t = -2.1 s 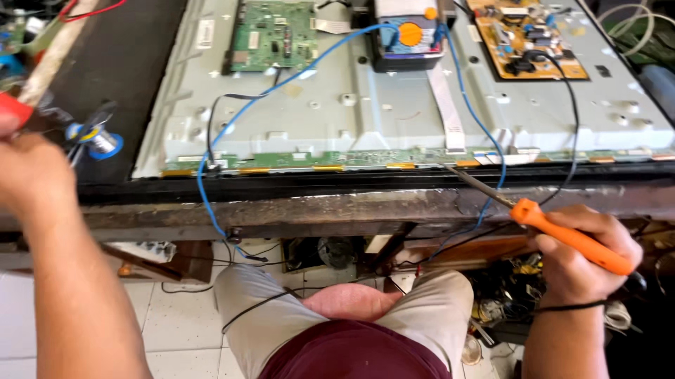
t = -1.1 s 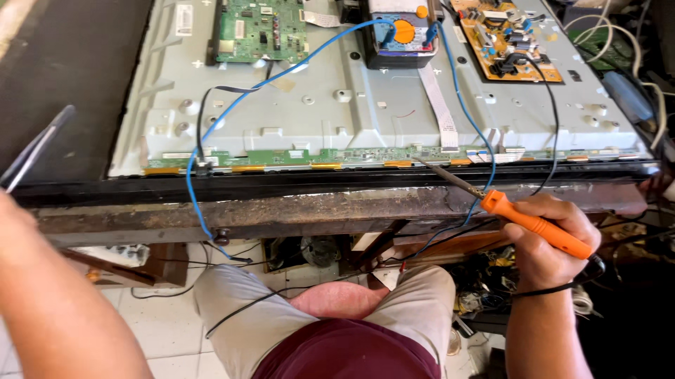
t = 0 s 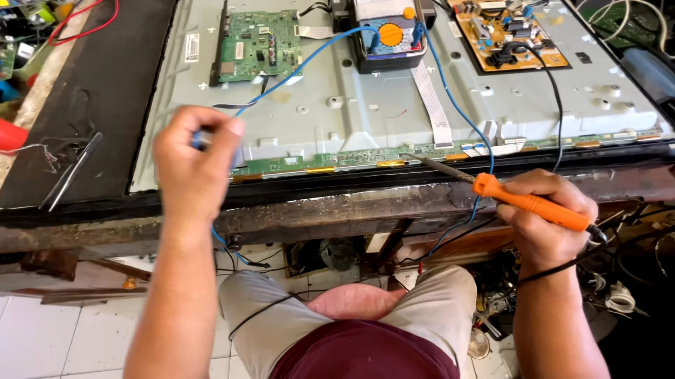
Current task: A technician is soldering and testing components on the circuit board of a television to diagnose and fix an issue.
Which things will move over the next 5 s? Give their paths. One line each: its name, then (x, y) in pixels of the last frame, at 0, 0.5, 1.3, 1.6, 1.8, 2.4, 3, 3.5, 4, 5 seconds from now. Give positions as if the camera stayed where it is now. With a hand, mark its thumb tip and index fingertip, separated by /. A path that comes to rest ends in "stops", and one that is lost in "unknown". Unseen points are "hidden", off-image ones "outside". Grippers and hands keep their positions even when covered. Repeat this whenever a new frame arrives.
orange soldering iron: (506, 195) (497, 177) (483, 176) stops
blue spool of solder wire: (202, 140) (359, 160) hidden hidden hidden hidden hidden hidden hidden hidden
left hand: (232, 113)/(223, 119) (369, 153)/(367, 159) (372, 157)/(365, 164) (373, 157)/(366, 164) (372, 157)/(365, 164) (373, 159)/(366, 163) (373, 156)/(366, 163) (374, 157)/(365, 162) (370, 152)/(367, 160) (371, 151)/(364, 161)
right hand: (502, 208)/(515, 189) (498, 191)/(502, 169) (478, 188)/(487, 169) stops

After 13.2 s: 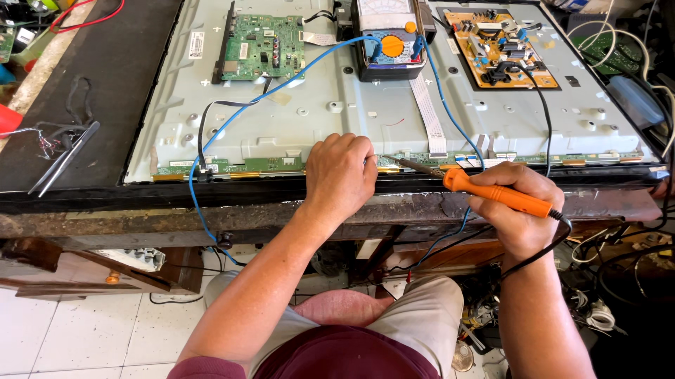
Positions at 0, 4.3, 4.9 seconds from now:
black multimeter probe: hidden (266, 256) (235, 260)
left hand: (371, 158)/(365, 161) (117, 233)/(116, 230) (260, 268)/(233, 258)
right hand: (473, 200)/(478, 183) (444, 291)/(443, 283) (419, 273)/(428, 279)

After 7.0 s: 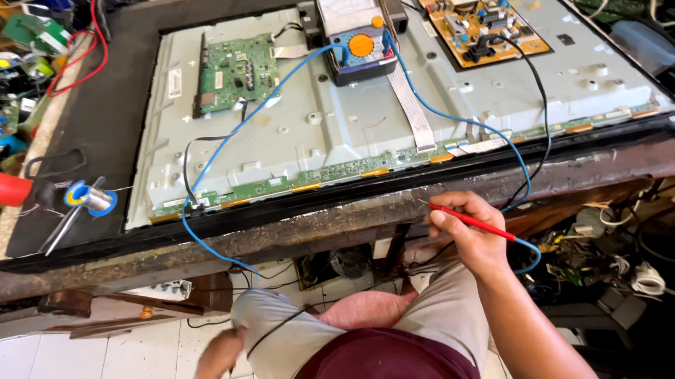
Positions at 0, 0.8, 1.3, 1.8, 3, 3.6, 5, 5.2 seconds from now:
red multimeter probe: (469, 221) (445, 232) (454, 217) (472, 216) (411, 178) (410, 177) (413, 171) (413, 170)
black multimeter probe: hidden (276, 311) (254, 368) hidden (337, 168) stops
left hand: (256, 331)/(247, 351) (283, 318)/(289, 305) (250, 341)/(292, 337) outside (346, 165)/(339, 163) stops
right hand: (434, 215)/(437, 206) (420, 225)/(415, 214) (429, 209)/(434, 204) (444, 204)/(450, 199) (388, 177)/(389, 167) (389, 175)/(391, 165) (391, 167)/(393, 158) (393, 167)/(393, 157)

